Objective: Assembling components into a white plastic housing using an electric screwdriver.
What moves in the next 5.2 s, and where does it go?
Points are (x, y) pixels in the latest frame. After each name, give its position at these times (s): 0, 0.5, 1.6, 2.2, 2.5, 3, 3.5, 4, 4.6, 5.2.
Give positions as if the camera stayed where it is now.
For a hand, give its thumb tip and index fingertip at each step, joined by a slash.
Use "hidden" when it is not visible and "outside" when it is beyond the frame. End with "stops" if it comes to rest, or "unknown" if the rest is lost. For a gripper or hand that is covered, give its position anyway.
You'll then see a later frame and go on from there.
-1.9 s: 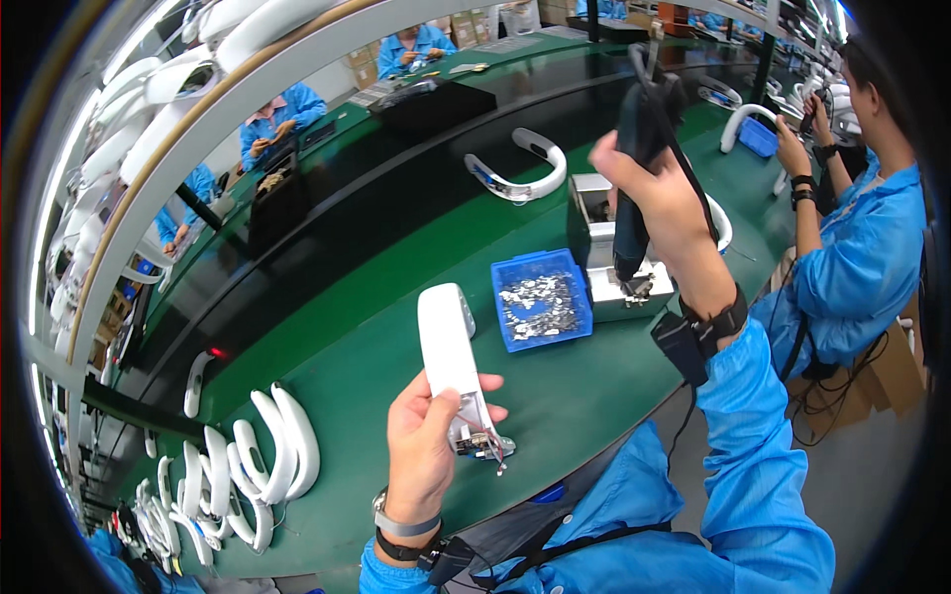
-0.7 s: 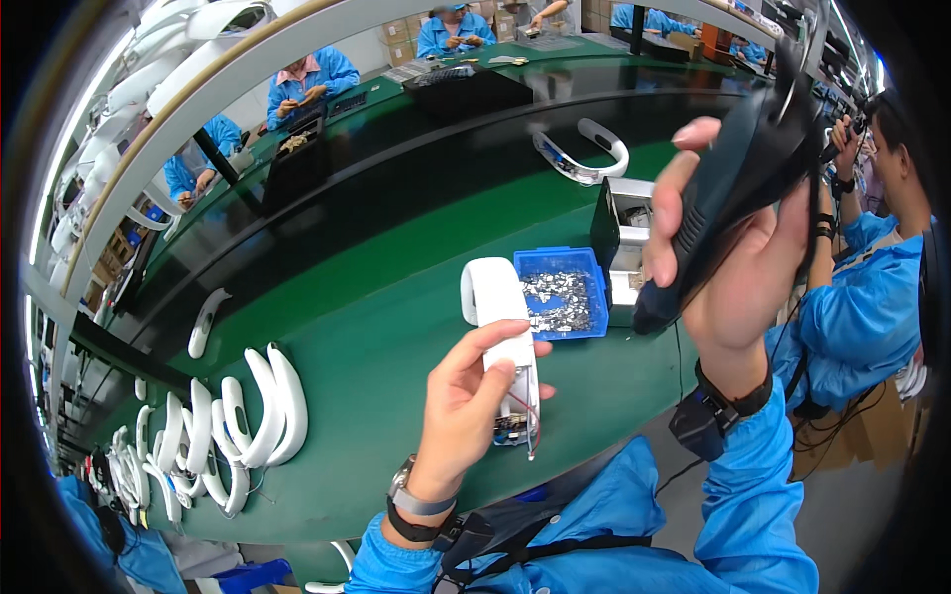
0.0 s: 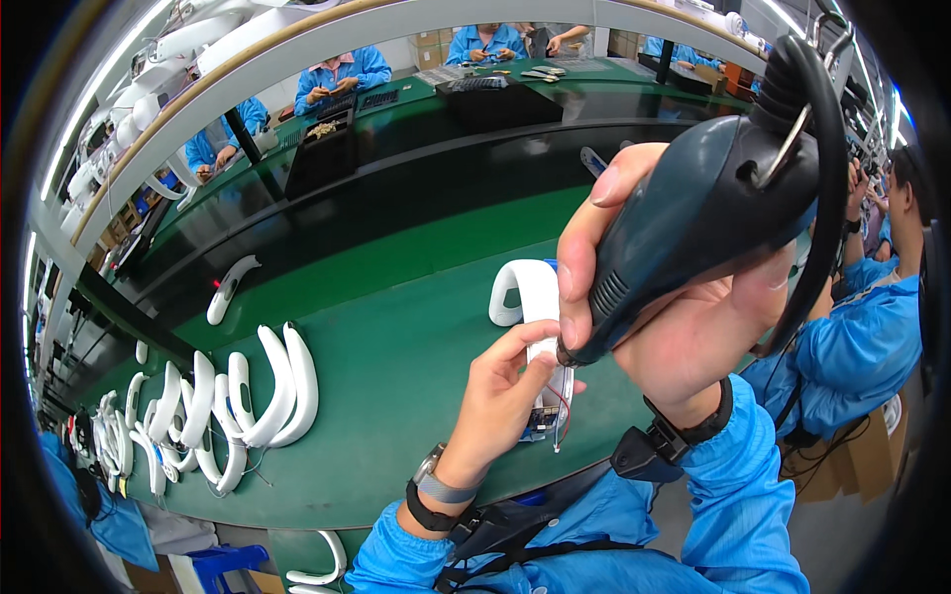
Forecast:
black electric screwdriver: (691, 223) (674, 234) (730, 265) (720, 264) (728, 267) (717, 257) (768, 257) (721, 258) (678, 243) (676, 146)
white U-shaped housing with circuit board: (538, 319) (540, 312) (539, 316) (541, 313) (535, 315) (537, 314) (561, 317) (557, 313) (556, 306) (520, 365)
left hand: (550, 352)/(561, 323) (556, 354)/(566, 322) (537, 355)/(546, 325) (537, 357)/(547, 328) (532, 358)/(544, 330) (532, 353)/(551, 330) (549, 339)/(566, 301) (550, 343)/(565, 301) (558, 345)/(556, 290) (477, 391)/(509, 357)
right hand: (822, 253)/(573, 196) (792, 234)/(558, 212) (772, 279)/(716, 225) (761, 276)/(703, 232) (771, 283)/(717, 231) (758, 258)/(703, 226) (865, 282)/(738, 172) (825, 273)/(690, 186) (785, 256)/(591, 212) (540, 440)/(511, 421)

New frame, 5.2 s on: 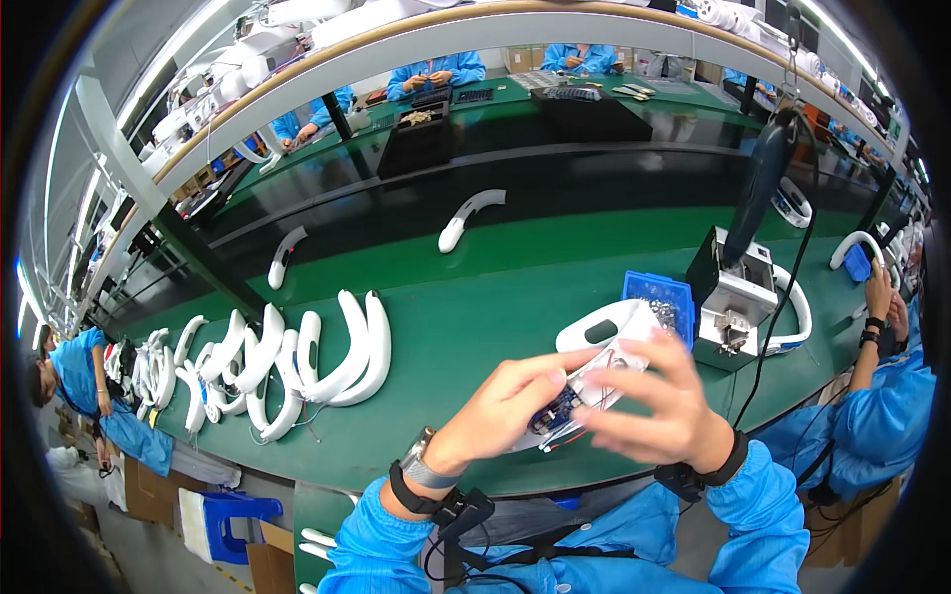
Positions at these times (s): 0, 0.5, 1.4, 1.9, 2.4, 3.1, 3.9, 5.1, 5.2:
white U-shaped housing with circuit board: (606, 356) (592, 366) (580, 388) (583, 385) (587, 386) (592, 383) (594, 379) (567, 224) (564, 220)
left hand: (565, 374)/(596, 349) (545, 386)/(574, 351) (561, 399)/(574, 373) (566, 402)/(583, 348) (579, 407)/(594, 358) (569, 378)/(581, 369) (574, 400)/(584, 361) (522, 230)/(540, 212) (530, 229)/(548, 213)
right hand: (610, 430)/(593, 404) (587, 435)/(575, 410) (597, 405)/(600, 391) (596, 414)/(603, 404) (605, 420)/(607, 410) (588, 451)/(583, 443) (606, 418)/(608, 411) (522, 391)/(514, 387) (521, 392)/(514, 389)

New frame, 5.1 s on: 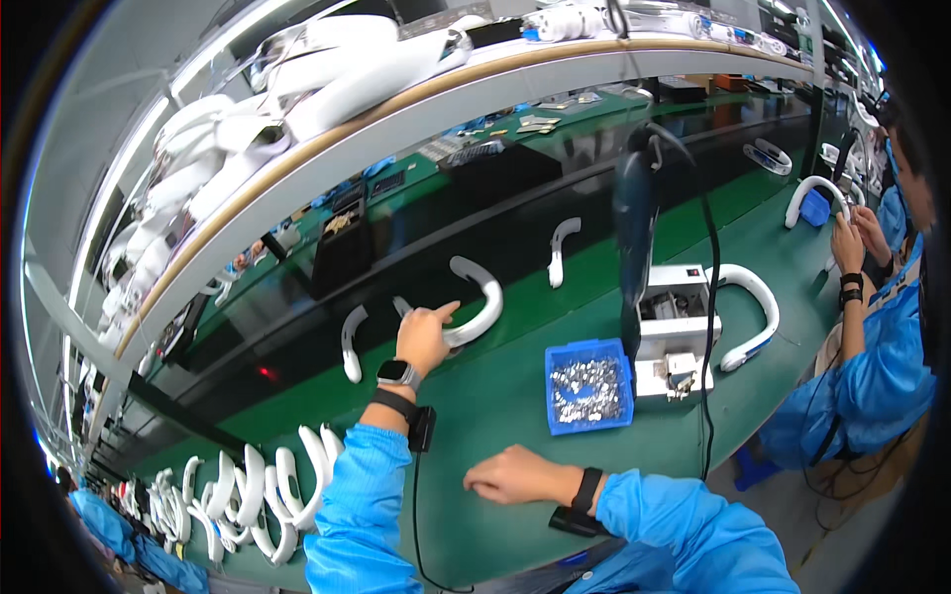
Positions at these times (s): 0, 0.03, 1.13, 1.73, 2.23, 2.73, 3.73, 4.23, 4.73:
white U-shaped housing with circuit board: (478, 319) (482, 308) (485, 359) stops
white U-shaped housing with circuit board: (318, 478) (318, 478) (318, 478) (318, 478) (318, 478) (318, 478) (301, 453) (446, 459) (448, 466)
curved white plastic cover: (557, 249) (557, 249) (399, 306) (220, 445) (198, 532) (195, 533) hidden hidden hidden
curved white plastic cover: (349, 342) (349, 342) (371, 318) (209, 449) (194, 538) (189, 536) hidden hidden hidden
left hand: (445, 332)/(458, 308) (453, 328)/(467, 305) (398, 326)/(387, 333) (236, 495)/(227, 494) (207, 554)/(207, 556) (195, 554)/(190, 548) (277, 492)/(282, 483) (426, 482)/(443, 478) (431, 486)/(451, 473)
right hand: (481, 487)/(473, 485) (480, 487)/(473, 486) (488, 466)/(482, 469) (490, 477)/(482, 475) (432, 589)/(389, 565) (422, 586)/(393, 565) (581, 407)/(579, 397) (582, 395)/(582, 391) (526, 437)/(525, 436)

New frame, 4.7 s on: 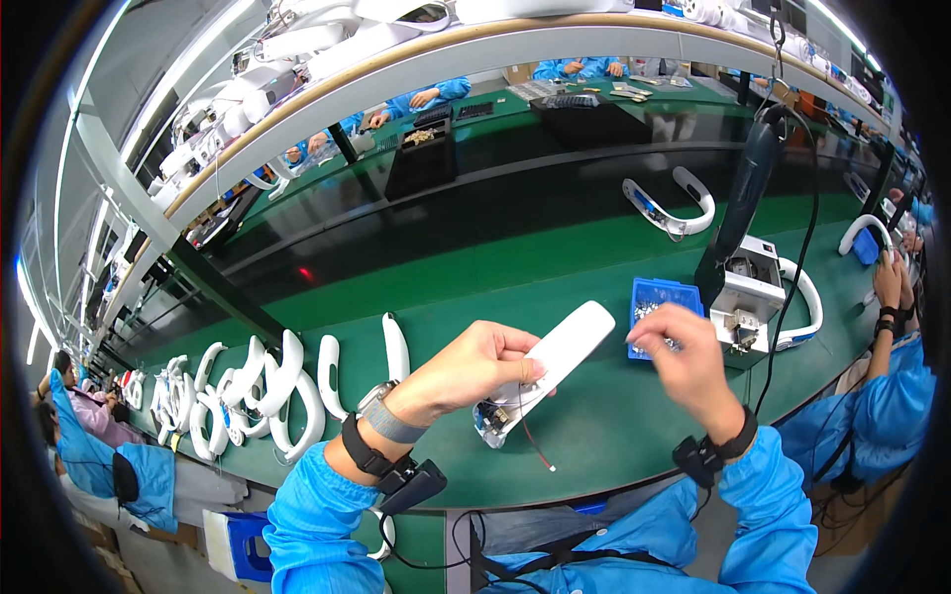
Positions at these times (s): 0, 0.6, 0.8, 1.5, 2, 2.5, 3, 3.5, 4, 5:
black electric screwdriver: (747, 186) (747, 186) (747, 186) (747, 186) (747, 186) (723, 201) (779, 285) (809, 294) (798, 299) (804, 280)
white U-shaped housing with circuit board: (553, 359) (529, 351) (536, 343) (557, 346) (561, 339) (564, 347) (588, 343) (579, 339) (580, 335) (586, 343)
left hand: (543, 373)/(557, 365) (518, 358)/(530, 352) (533, 364)/(521, 323) (562, 377)/(566, 339) (567, 378)/(574, 346) (570, 377)/(576, 337) (593, 373)/(601, 334) (581, 372)/(584, 335) (580, 372)/(583, 335) (583, 373)/(594, 337)
right hand: (643, 337)/(641, 335) (574, 368)/(579, 360) (568, 392)/(575, 380) (585, 384)/(592, 369) (591, 391)/(589, 371) (743, 187)/(722, 148) (758, 267)/(768, 243) (790, 275)/(800, 254) (779, 283)/(791, 265) (863, 270)/(744, 224)

